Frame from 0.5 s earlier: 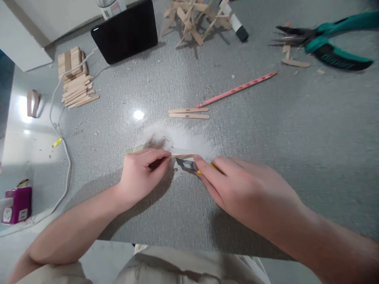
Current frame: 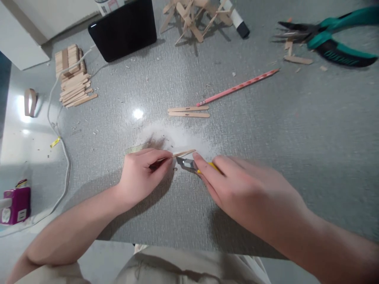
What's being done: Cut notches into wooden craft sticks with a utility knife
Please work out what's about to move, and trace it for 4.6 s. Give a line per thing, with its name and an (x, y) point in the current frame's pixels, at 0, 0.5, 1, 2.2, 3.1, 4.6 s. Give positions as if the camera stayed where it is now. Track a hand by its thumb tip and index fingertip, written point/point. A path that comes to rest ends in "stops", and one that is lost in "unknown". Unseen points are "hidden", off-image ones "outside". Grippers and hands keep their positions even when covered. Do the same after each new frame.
yellow utility knife: (207, 167) (209, 166) (208, 164) (213, 160) (207, 162) (213, 167)
wooden craft stick: (181, 154) (180, 153) (179, 152) (173, 159) (177, 166) (170, 159)
left hand: (169, 161)/(173, 160) (169, 161)/(174, 163) (168, 161)/(171, 166) (170, 162)/(170, 173) (174, 175)/(176, 195) (171, 170)/(167, 185)
right hand: (211, 171)/(197, 159) (214, 168)/(196, 160) (211, 165)/(194, 157) (192, 165)/(199, 158) (186, 170)/(202, 166) (199, 168)/(203, 161)

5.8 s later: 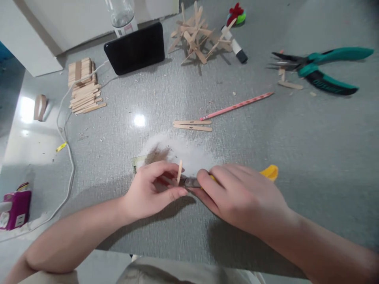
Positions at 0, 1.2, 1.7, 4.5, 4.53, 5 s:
yellow utility knife: (214, 179) (238, 163) (234, 169) hidden hidden hidden
wooden craft stick: (179, 174) (148, 152) (168, 169) (185, 174) stops
left hand: (186, 191)/(182, 176) (156, 150)/(162, 149) (166, 161)/(170, 160) (176, 172)/(179, 177) stops
right hand: (194, 184)/(204, 181) (226, 165)/(243, 169) (218, 173)/(236, 177) unknown

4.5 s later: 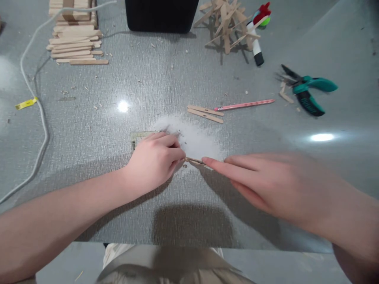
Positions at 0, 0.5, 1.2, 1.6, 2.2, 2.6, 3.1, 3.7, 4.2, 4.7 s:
yellow utility knife: hidden hidden (221, 165) (223, 167) (227, 171) (229, 174) (220, 167) (217, 163) (215, 164) (218, 167)
wooden craft stick: (191, 160) (191, 161) (191, 160) (192, 162) (203, 170) (194, 167) (191, 167) stops
left hand: (182, 157)/(182, 163) (183, 157)/(183, 163) (179, 156)/(180, 162) (182, 155)/(177, 159) (193, 168)/(191, 165) (180, 164)/(177, 173) (178, 162)/(176, 170) (178, 161)/(175, 170) (176, 162)/(174, 170) (175, 163)/(174, 170)

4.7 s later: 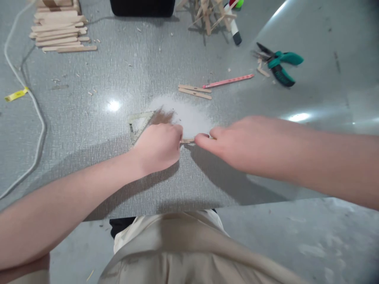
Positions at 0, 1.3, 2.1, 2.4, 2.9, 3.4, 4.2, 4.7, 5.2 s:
yellow utility knife: (210, 137) (241, 125) (225, 168) (230, 170) hidden hidden (220, 150) (196, 144) (191, 145)
wooden craft stick: (187, 141) (200, 120) (233, 147) (242, 155) (248, 181) (242, 176) (213, 146) (196, 140) (191, 139)
left hand: (171, 140)/(172, 147) (179, 108)/(185, 111) (234, 156)/(212, 166) (243, 168)/(221, 186) (231, 182)/(215, 200) (226, 175)/(211, 194) (217, 180)/(222, 138) (197, 138)/(202, 140) (194, 136)/(193, 143)
right hand: (216, 151)/(213, 151) (236, 134)/(241, 136) (227, 167)/(210, 164) (231, 167)/(217, 176) (238, 183)/(220, 190) (234, 175)/(223, 184) (223, 156)/(218, 167) (207, 155)/(206, 161) (202, 152)/(201, 162)

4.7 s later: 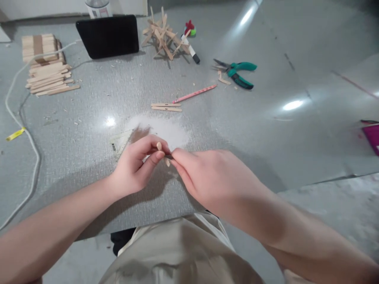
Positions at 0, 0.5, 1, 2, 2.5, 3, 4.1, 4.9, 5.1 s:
yellow utility knife: (170, 156) (166, 158) (170, 155) (192, 134) (187, 138) hidden (178, 143) (175, 143) (175, 145)
wooden craft stick: (163, 155) (160, 154) (155, 150) (146, 144) (147, 146) (148, 138) (151, 135) (151, 149) (151, 149)
left hand: (162, 153)/(168, 153) (160, 152)/(163, 157) (133, 129)/(139, 138) (144, 148)/(145, 138) (154, 157)/(151, 134) (149, 153)/(146, 154) (149, 146)/(149, 154) (150, 156)/(158, 139) (150, 156)/(159, 139)
right hand: (180, 164)/(181, 170) (174, 163)/(177, 171) (179, 161)/(184, 171) (188, 138)/(184, 124) (188, 126)/(180, 121) unknown

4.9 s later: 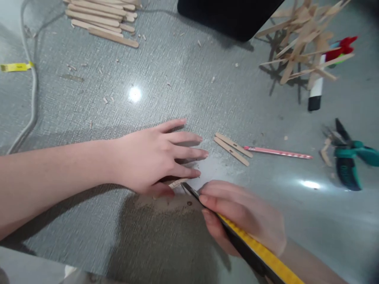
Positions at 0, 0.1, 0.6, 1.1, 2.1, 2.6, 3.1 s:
yellow utility knife: (246, 243) (242, 243) (230, 247) (230, 250) hidden hidden (224, 250)
right hand: (212, 206)/(200, 203) (208, 207)/(196, 205) (204, 210)/(191, 208) (199, 212)/(215, 247) unknown

